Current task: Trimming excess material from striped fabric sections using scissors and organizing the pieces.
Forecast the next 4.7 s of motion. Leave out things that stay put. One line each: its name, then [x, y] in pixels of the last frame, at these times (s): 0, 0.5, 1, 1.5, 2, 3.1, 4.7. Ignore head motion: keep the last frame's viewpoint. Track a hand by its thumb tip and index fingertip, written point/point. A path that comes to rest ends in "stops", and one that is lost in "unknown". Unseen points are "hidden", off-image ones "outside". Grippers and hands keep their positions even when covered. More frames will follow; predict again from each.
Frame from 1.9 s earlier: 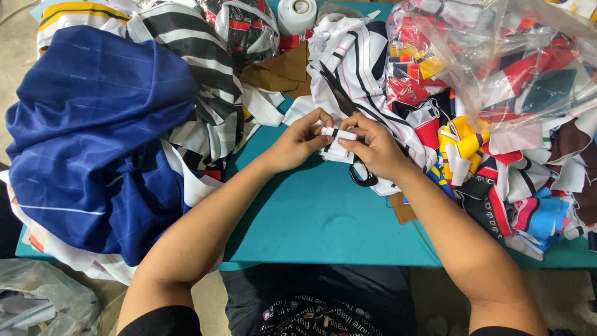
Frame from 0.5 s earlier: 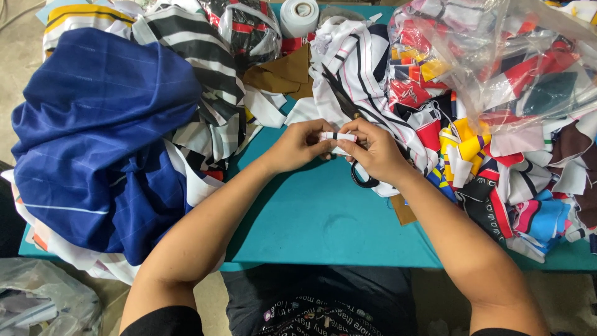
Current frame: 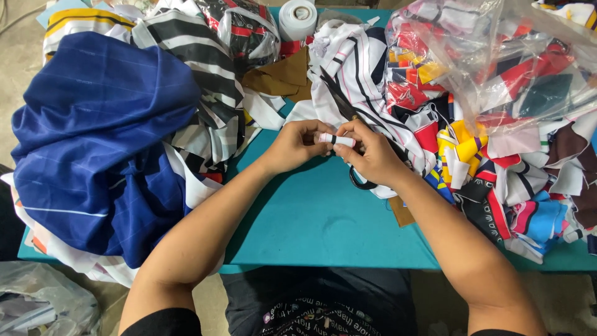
small folded white striped fabric piece: [337, 140] [356, 132] [360, 115] [381, 111] [375, 114] [503, 135] hidden
left hand: [332, 146]/[336, 136] [339, 138]/[334, 121] [350, 114]/[349, 128] [370, 115]/[370, 135] [361, 119]/[361, 96] [346, 136]/[370, 125] [358, 139]/[380, 133]
right hand: [336, 147]/[338, 137] [357, 133]/[360, 130] [362, 129]/[364, 111] [380, 114]/[375, 111] [372, 118]/[370, 111] [499, 140]/[515, 128] [408, 198]/[427, 173]

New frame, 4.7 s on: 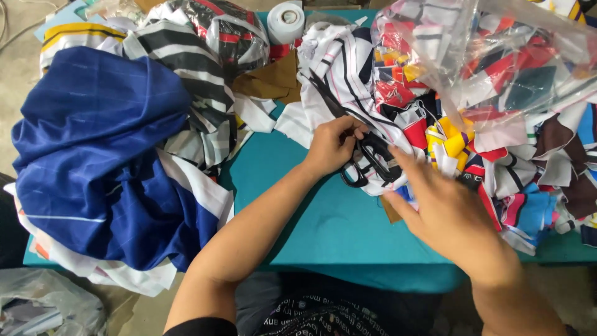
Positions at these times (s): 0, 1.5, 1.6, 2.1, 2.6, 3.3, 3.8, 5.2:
left hand: [345, 139]/[366, 132] [338, 192]/[339, 187] [340, 195]/[341, 192] [360, 200]/[343, 203] [314, 143]/[328, 132] [314, 125]/[314, 159] [345, 157]/[339, 163] [358, 182]/[367, 141]
right hand: [392, 196]/[411, 170] [376, 221]/[381, 186] [396, 195]/[412, 174] [399, 160]/[379, 135] [366, 148]/[351, 139] [344, 139]/[338, 132] [332, 153]/[342, 107] [320, 162]/[341, 112]

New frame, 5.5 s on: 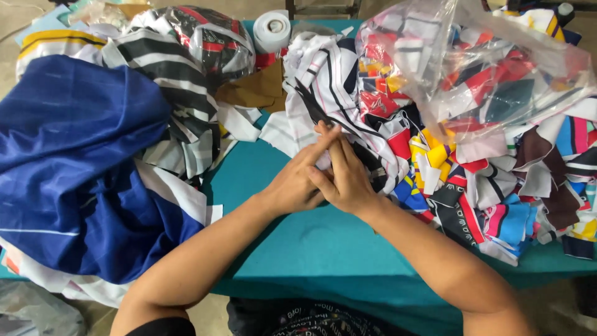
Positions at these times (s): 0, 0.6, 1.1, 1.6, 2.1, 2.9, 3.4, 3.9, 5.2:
large black scissors: [323, 119] [323, 119] [323, 119] [323, 119] [323, 119] [323, 119] [323, 119] [323, 119] [331, 136]
left hand: [337, 177]/[349, 158] [335, 170]/[340, 166] [326, 152]/[329, 139] [324, 154]/[327, 143] [319, 151]/[321, 139] [328, 166]/[333, 154] [334, 162]/[338, 153] [329, 158]/[328, 142] [315, 148]/[313, 145]
right hand: [308, 168]/[320, 124] [306, 167]/[315, 128] [314, 159]/[322, 129] [317, 149]/[319, 124] [315, 152]/[321, 128] [363, 177]/[364, 144] [356, 175]/[360, 147] [359, 172]/[363, 146] [328, 155]/[348, 142]

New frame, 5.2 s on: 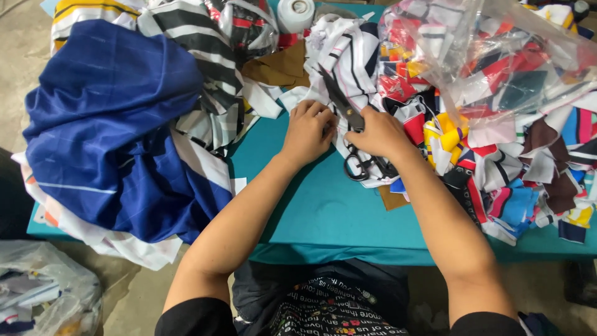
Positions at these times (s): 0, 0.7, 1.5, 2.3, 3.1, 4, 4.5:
large black scissors: [353, 117] [332, 122] [316, 121] [393, 91] [395, 90] [412, 80] [404, 87]
white fabric with black and pink stripes: [352, 86] [352, 86] [352, 86] [343, 92] [335, 120] [331, 125] [335, 119]
left hand: [332, 130]/[330, 126] [331, 106]/[348, 120] [321, 109]/[323, 136] [346, 148]/[352, 142] [308, 114]/[298, 89] [351, 82]/[346, 75] [363, 54]/[356, 45]
right hand: [345, 136]/[364, 125] [336, 140]/[343, 113] [316, 176]/[338, 127] [373, 127]/[396, 94] [373, 125]/[401, 91] [380, 117]/[416, 88] [373, 119]/[408, 91]

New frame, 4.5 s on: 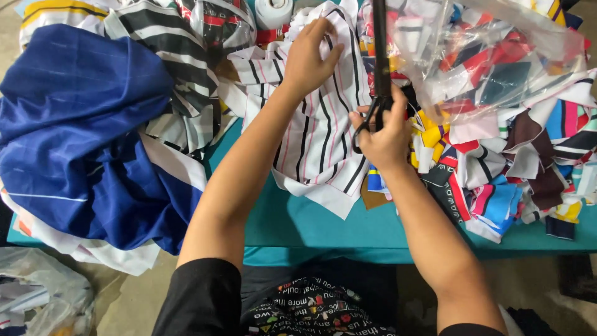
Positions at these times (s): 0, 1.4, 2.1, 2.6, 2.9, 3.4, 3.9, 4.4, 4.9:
large black scissors: [382, 79] [357, 82] [332, 99] [363, 81] [341, 91] [373, 79] [324, 103] [357, 93] [355, 93]
white fabric with black and pink stripes: [320, 114] [310, 78] [304, 77] [301, 73] [301, 76] [302, 74] [299, 71] stops
left hand: [341, 46]/[334, 36] [298, 39]/[281, 4] [288, 95]/[266, 98] [303, 111]/[287, 94] [280, 94]/[271, 74] [262, 88]/[228, 61] [275, 96]/[263, 67] [261, 96]/[255, 78] [292, 113]/[304, 94]
right hand: [352, 114]/[386, 83] [340, 123]/[366, 87] [329, 138]/[342, 100] [344, 121]/[369, 85] [330, 132]/[348, 93] [354, 120]/[382, 85] [321, 140]/[335, 106] [370, 132]/[369, 99] [341, 126]/[359, 95]

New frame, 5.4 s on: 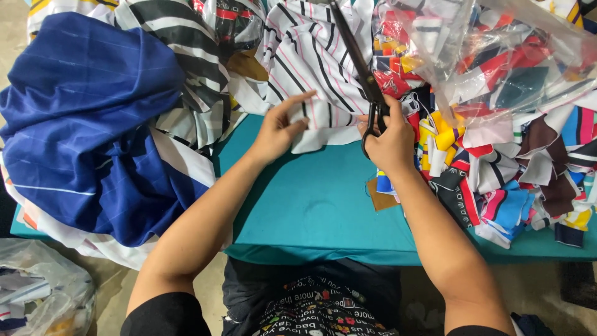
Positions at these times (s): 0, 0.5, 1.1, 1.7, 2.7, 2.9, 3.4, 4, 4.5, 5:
large black scissors: [372, 88] [372, 87] [379, 87] [372, 85] [375, 90] [394, 101] [376, 91] [380, 114] [358, 172] [344, 188]
white fabric with black and pink stripes: [315, 73] [317, 72] [320, 66] [320, 67] [319, 70] [319, 71] [318, 69] [322, 65] [324, 65] [327, 65]
left hand: [311, 123]/[321, 106] [307, 122]/[322, 119] [324, 103]/[340, 98] [310, 102]/[318, 107] [314, 116]/[331, 113] [316, 116]/[332, 121] [317, 108]/[334, 102] [326, 106]/[335, 93] [323, 109]/[325, 80] [318, 105]/[320, 78]
right hand: [361, 126]/[377, 97] [364, 126]/[382, 96] [364, 123]/[384, 91] [362, 125]/[380, 94] [372, 131]/[386, 103] [404, 144]/[404, 116] [370, 130]/[385, 96] [377, 155]/[363, 131] [374, 212]/[348, 180] [382, 239]/[338, 214]

